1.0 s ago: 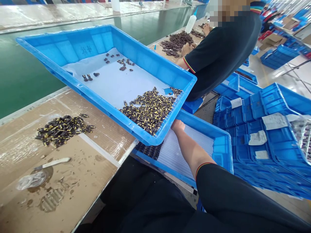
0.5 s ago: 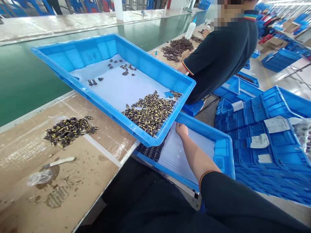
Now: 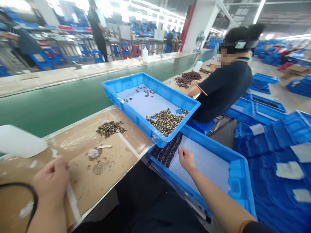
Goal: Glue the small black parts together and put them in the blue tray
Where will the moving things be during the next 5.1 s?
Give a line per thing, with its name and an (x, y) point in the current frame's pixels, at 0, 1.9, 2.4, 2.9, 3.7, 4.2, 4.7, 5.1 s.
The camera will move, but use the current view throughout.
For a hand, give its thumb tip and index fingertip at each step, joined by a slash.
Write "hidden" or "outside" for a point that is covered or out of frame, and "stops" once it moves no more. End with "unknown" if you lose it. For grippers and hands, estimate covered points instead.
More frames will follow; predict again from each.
small black plastic part: hidden hidden hidden hidden (57, 153) (56, 153) (49, 154) (47, 155)
right hand: (180, 147)/(181, 156) (91, 137)/(91, 137) (87, 141)/(87, 141) (90, 153)/(87, 156) (89, 153)/(88, 156) (90, 149)/(90, 150) (93, 149)/(92, 152) (94, 149)/(93, 152)

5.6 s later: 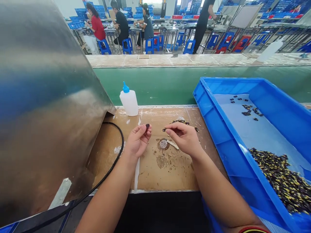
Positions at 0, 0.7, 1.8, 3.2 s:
small black plastic part: (147, 126) (153, 130) (155, 130) (159, 128)
small black and yellow part: (164, 130) (157, 132) (156, 133) (163, 128)
left hand: (147, 126)/(146, 127) (152, 128)/(151, 130) (156, 130)/(153, 132) (157, 132)/(159, 129)
right hand: (167, 131)/(165, 129) (161, 136)/(157, 134) (161, 136)/(157, 135) (166, 133)/(164, 132)

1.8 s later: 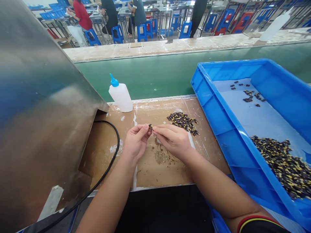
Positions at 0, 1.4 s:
small black and yellow part: (151, 129) (157, 125)
right hand: (157, 132)/(152, 132) (161, 129)/(159, 128)

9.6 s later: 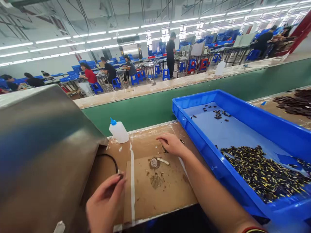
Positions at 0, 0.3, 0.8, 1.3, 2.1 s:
right hand: (160, 140)/(156, 140) (155, 155)/(152, 156) (154, 159)/(153, 161) (154, 160)/(153, 162) (153, 157)/(153, 159)

